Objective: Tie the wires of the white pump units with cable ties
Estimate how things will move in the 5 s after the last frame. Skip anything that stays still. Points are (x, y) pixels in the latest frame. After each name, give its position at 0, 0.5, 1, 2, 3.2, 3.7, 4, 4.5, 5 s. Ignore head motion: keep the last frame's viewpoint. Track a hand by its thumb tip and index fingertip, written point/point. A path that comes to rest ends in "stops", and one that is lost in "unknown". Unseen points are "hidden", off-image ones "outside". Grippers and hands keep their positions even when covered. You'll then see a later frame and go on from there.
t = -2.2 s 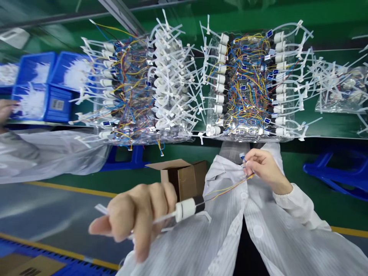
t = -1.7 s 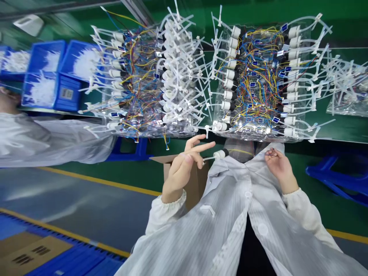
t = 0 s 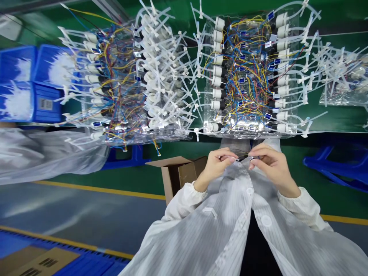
right hand: (251, 162)/(251, 157) (245, 162)/(245, 159) (243, 161)/(240, 156) (245, 159)/(247, 155) (244, 159)/(248, 160) (242, 164)/(249, 163) (242, 164)/(247, 162) (237, 172)/(240, 166) (263, 96)/(270, 110)

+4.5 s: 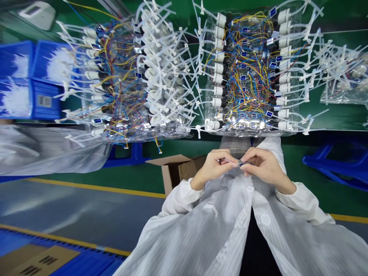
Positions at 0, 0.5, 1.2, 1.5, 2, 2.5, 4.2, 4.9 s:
white pump unit with wires and tubes: hidden (214, 121) (216, 113) stops
white pump unit with wires and tubes: (217, 102) (217, 102) (217, 102) (217, 102) (219, 102) (206, 104) hidden hidden
left hand: (240, 167)/(237, 166) (192, 120)/(188, 120) (212, 113)/(214, 112) (188, 94)/(188, 95) (200, 94)/(196, 102) (159, 54)/(167, 88) unknown
right hand: (239, 169)/(241, 163) (268, 90)/(274, 104) (243, 104)/(245, 111) (244, 117)/(247, 120) (263, 137)/(261, 143) (260, 147)/(260, 152) (322, 98)/(321, 95) (261, 155)/(265, 147)

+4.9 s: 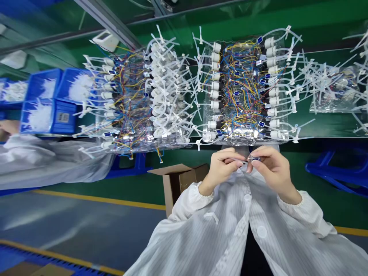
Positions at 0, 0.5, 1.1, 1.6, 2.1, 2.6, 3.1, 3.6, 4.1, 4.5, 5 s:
white pump unit with wires and tubes: hidden hidden hidden hidden hidden hidden hidden hidden hidden (199, 113) (214, 114)
left hand: (246, 164)/(245, 161) (234, 159)/(241, 155) (240, 157)/(242, 156) (242, 159)/(242, 160) (242, 158)/(243, 159) (244, 158)/(245, 156) (244, 160)/(245, 158) (246, 161)/(246, 159) (237, 171)/(234, 169) (186, 108)/(183, 113) (193, 101)/(198, 100)
right hand: (252, 163)/(253, 155) (248, 161)/(248, 156) (246, 159)/(246, 155) (245, 162)/(245, 157) (245, 160)/(246, 157) (244, 158)/(245, 156) (247, 159)/(249, 160) (246, 159)/(248, 160) (235, 173)/(236, 166) (223, 64)/(237, 83) (234, 110)/(238, 116)

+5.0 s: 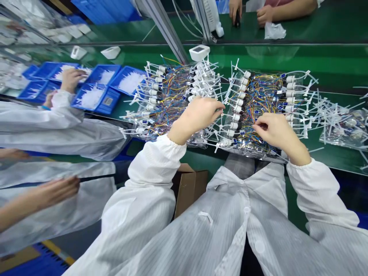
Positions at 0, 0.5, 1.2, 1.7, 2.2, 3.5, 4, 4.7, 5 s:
white pump unit with wires and tubes: (236, 117) (237, 118) (234, 115) (233, 129) (228, 125) (222, 124) (219, 122) (224, 125) (218, 117)
left hand: (222, 112)/(225, 111) (225, 115)/(222, 118) (225, 115)/(222, 121) (230, 129)/(225, 136) (221, 125)/(218, 132) (212, 118)/(207, 129) (207, 118)/(203, 129) (219, 121)/(213, 129) (213, 111)/(210, 118)
right hand: (254, 126)/(256, 131) (263, 126)/(263, 127) (270, 129)/(269, 128) (263, 139)/(262, 137) unknown

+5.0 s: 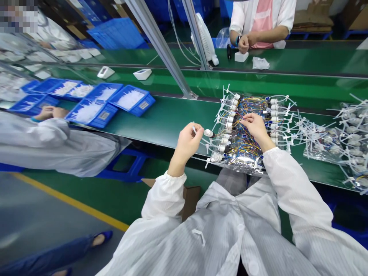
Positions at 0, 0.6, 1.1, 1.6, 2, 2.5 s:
white pump unit with wires and tubes: (209, 133) (230, 124) (232, 125) (234, 124) (228, 122) (229, 123)
left hand: (204, 129)/(200, 134) (236, 130)/(234, 124) (235, 127)/(237, 128) (237, 127)/(238, 128) (233, 125)/(232, 127) (236, 126)/(234, 126)
right hand: (240, 121)/(243, 119) (240, 122)/(243, 119) (240, 123)/(243, 119) (243, 122)/(244, 118) (241, 120)/(243, 118) (239, 122)/(237, 125)

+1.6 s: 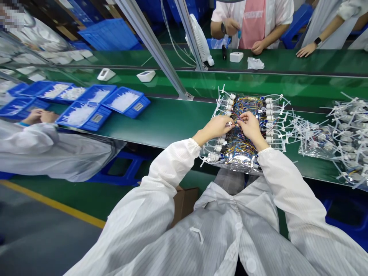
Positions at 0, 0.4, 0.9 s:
right hand: (238, 122)/(240, 118) (237, 120)/(238, 117) (234, 122)/(233, 124)

